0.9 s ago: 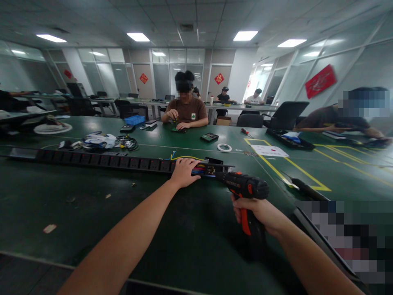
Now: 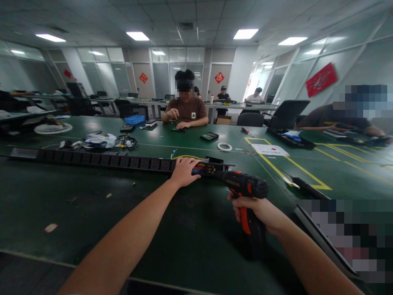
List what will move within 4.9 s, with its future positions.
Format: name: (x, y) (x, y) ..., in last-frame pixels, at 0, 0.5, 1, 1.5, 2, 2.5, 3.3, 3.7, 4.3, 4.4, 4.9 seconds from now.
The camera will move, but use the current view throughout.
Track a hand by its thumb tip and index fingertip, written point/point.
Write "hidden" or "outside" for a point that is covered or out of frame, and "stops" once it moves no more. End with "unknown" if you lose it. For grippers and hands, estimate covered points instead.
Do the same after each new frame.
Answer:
right hand: (233, 202)/(230, 200) (231, 199)/(231, 200) (231, 198)/(236, 207) (232, 199)/(236, 204) (234, 201)/(235, 203) (234, 202)/(236, 204) (234, 201)/(235, 202) (234, 202)/(231, 201) (234, 202)/(235, 203) stops

